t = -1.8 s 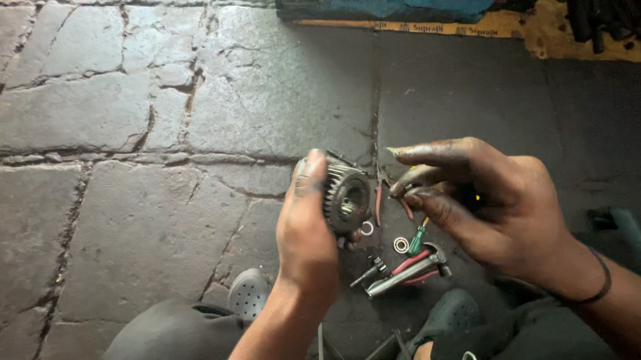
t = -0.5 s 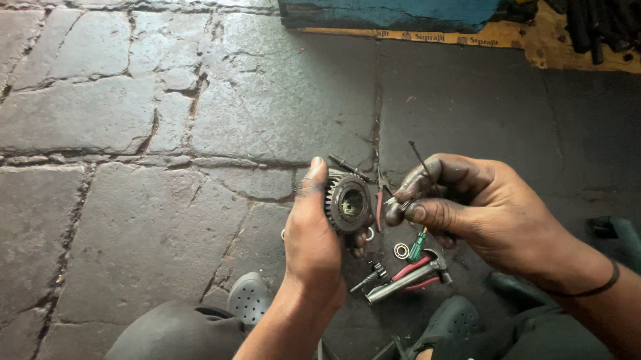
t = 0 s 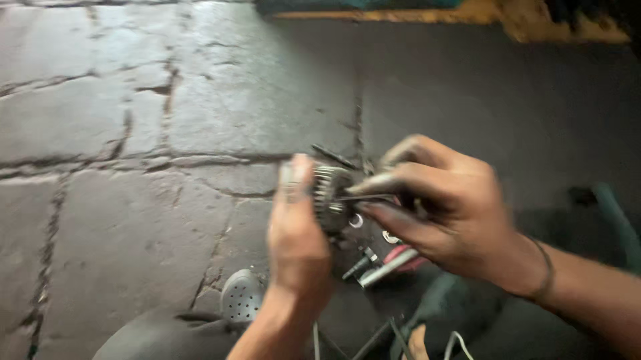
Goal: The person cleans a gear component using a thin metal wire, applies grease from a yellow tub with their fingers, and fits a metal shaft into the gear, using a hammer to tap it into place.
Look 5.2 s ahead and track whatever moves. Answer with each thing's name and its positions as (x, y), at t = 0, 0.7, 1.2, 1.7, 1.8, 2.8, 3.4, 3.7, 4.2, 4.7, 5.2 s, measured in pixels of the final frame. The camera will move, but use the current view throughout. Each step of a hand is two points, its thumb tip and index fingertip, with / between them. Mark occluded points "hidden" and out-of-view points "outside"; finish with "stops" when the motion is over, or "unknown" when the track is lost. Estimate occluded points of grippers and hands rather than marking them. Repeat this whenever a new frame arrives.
toothed metal gear: (333, 198) (288, 196) (266, 195) (331, 202) (329, 202) (322, 199) stops
thin metal wire: (366, 198) (344, 215) (329, 226) (348, 232) (350, 228) (362, 256) (360, 252) (351, 253) (365, 262) (353, 261) (348, 262)
right hand: (365, 210)/(356, 184) (349, 212)/(342, 195) (361, 225)/(374, 219) (347, 229)/(353, 198) (347, 226)/(352, 197) (363, 231)/(342, 204) (355, 227)/(339, 198) (354, 224)/(336, 203) (354, 226)/(335, 203) (353, 242)/(335, 210) (349, 246)/(333, 208)

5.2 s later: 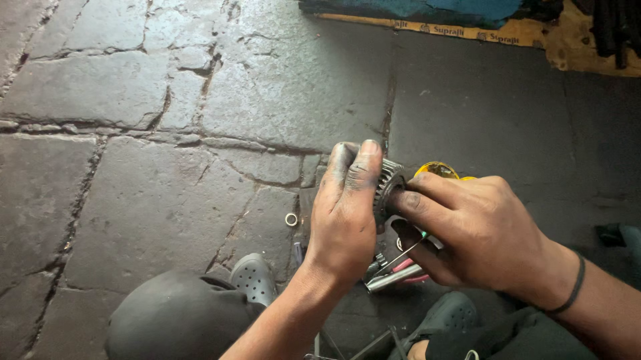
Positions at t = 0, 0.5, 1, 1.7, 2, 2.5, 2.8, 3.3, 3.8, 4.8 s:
toothed metal gear: (388, 190) (387, 190) (386, 187) (383, 186) (383, 185) (379, 187) (375, 190) (378, 192) (360, 195) (343, 187)
thin metal wire: (403, 254) (408, 254) (420, 262) (415, 257) (401, 257) (396, 253) (407, 263) (409, 262) (508, 158) (461, 196)
left hand: (367, 149)/(379, 171) (366, 149)/(382, 166) (364, 149)/(378, 167) (362, 147)/(375, 166) (364, 149)/(373, 163) (356, 151)/(367, 166) (360, 149)/(370, 162) (366, 155)/(369, 157) (333, 168)/(369, 155) (311, 153)/(353, 155)
right hand: (404, 239)/(395, 199) (405, 239)/(404, 201) (417, 230)/(404, 192) (412, 234)/(397, 194) (404, 251)/(376, 189) (421, 242)/(395, 193) (422, 269)/(382, 210) (424, 267)/(387, 214) (515, 207)/(444, 190) (463, 166)/(459, 179)

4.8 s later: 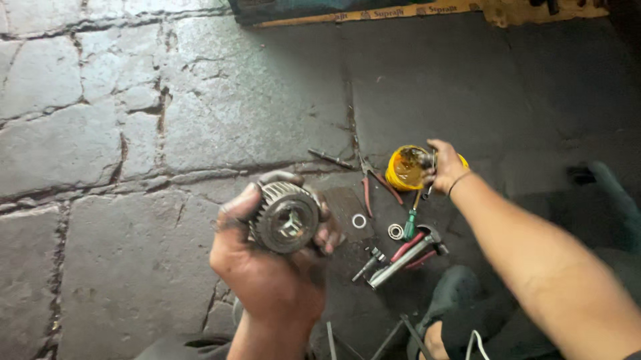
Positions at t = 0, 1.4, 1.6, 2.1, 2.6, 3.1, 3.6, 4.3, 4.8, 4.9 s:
toothed metal gear: (285, 218) (294, 199) (296, 207) (318, 210) (327, 217) (318, 213) (305, 213) (304, 206) stops
thin metal wire: (433, 170) hidden hidden (375, 264) (356, 278) (351, 276) (372, 288) (355, 271) (415, 150) (431, 147)
left hand: (242, 191)/(289, 181) (264, 182)/(280, 169) (266, 179)/(286, 167) (277, 177)/(322, 171) (282, 173)/(333, 177) (269, 170)/(327, 176) (248, 169)/(311, 173) (252, 165)/(308, 169) (272, 168)/(299, 161) (274, 173)/(299, 164)
right hand: (429, 140)/(427, 154) (415, 124)/(367, 154) (410, 268)/(359, 207) (382, 264)/(340, 214) (365, 269)/(351, 231) (372, 282)/(321, 216) (390, 278)/(344, 227) (372, 270)/(334, 215) (427, 201)/(352, 179) (408, 206)/(368, 163)

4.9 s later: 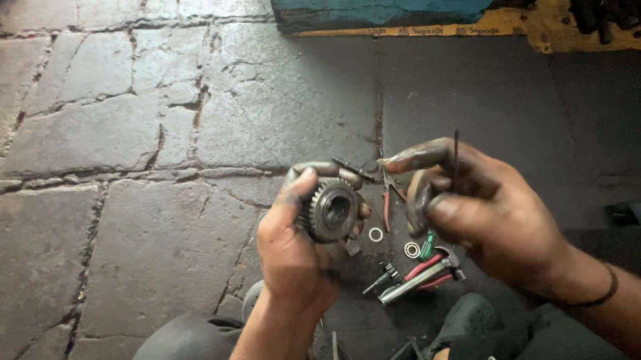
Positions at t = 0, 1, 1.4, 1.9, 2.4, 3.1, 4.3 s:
toothed metal gear: (332, 209) (352, 227) (341, 201) (332, 192) (335, 197) (331, 194) (326, 181)
thin metal wire: (456, 162) (389, 297) (384, 277) (379, 257) (375, 242) (393, 183) hidden
left hand: (304, 175)/(328, 169) (329, 178)/(374, 192) (307, 177)/(365, 179) (301, 183)/(337, 160) (307, 181)/(337, 176) (302, 177)/(335, 158) (297, 160)/(317, 145)
right hand: (429, 216)/(394, 173) (390, 261)/(378, 224) (418, 276)/(386, 227) (415, 259)/(368, 198) (394, 238)/(356, 197) (407, 224)/(345, 204) (453, 116)/(431, 112)

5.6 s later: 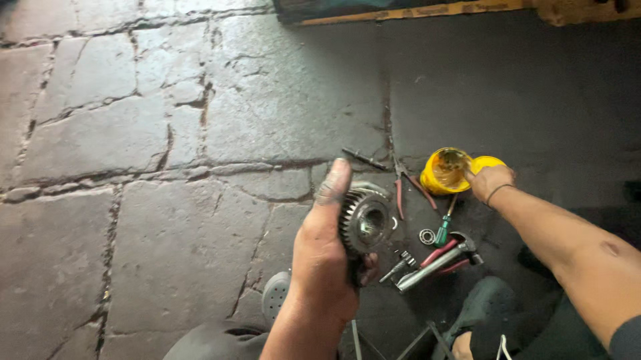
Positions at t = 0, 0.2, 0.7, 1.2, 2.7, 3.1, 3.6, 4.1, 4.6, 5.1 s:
toothed metal gear: (365, 221) (361, 219) (366, 207) (379, 220) (379, 220) (372, 222) (383, 211) (387, 214) (390, 215) (394, 211)
thin metal wire: hidden hidden (458, 128) (407, 301) (408, 294) (438, 207) (417, 230) (398, 251) (402, 243) (397, 248)
left hand: (335, 168)/(363, 202) (337, 167)/(361, 201) (346, 177)/(372, 167) (370, 182)/(382, 171) (364, 190)/(382, 167) (356, 208)/(369, 164) (361, 181)/(395, 184) (381, 183)/(397, 186) (391, 177)/(402, 179) (393, 177)/(406, 183)
right hand: (472, 178)/(464, 173) (472, 183)/(469, 179) (471, 168)/(447, 148) (421, 268)/(387, 224) (423, 297)/(385, 235) (440, 255)/(413, 211) (429, 264)/(435, 203) (427, 260)/(388, 220) (429, 254)/(392, 212) (428, 255)/(401, 218)

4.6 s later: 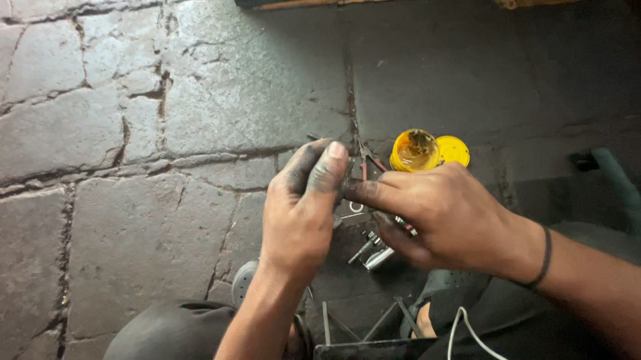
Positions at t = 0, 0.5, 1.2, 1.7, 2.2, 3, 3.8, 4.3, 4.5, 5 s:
toothed metal gear: (339, 187) (342, 183) (339, 187) (342, 185) (319, 182) (312, 159) (315, 179) (317, 176) (316, 174) (309, 169)
thin metal wire: (354, 215) (349, 221) (347, 227) (346, 232) (375, 252) (363, 221) (357, 247) (355, 250) (351, 247) (340, 238)
left hand: (335, 149)/(349, 152) (338, 149)/(353, 156) (320, 143)/(344, 159) (335, 148)/(350, 167) (299, 136)/(325, 159) (275, 126)/(309, 127) (286, 132)/(323, 139) (291, 132)/(325, 141) (291, 132)/(324, 144) (282, 124)/(311, 144)
right hand: (380, 225)/(342, 186) (380, 226)/(352, 191) (367, 233)/(355, 190) (370, 223)/(348, 194) (377, 219)/(353, 194) (372, 227)/(377, 222) (367, 242)/(368, 242) (364, 244)/(362, 242) (363, 246)/(361, 242) (353, 246)/(352, 234)

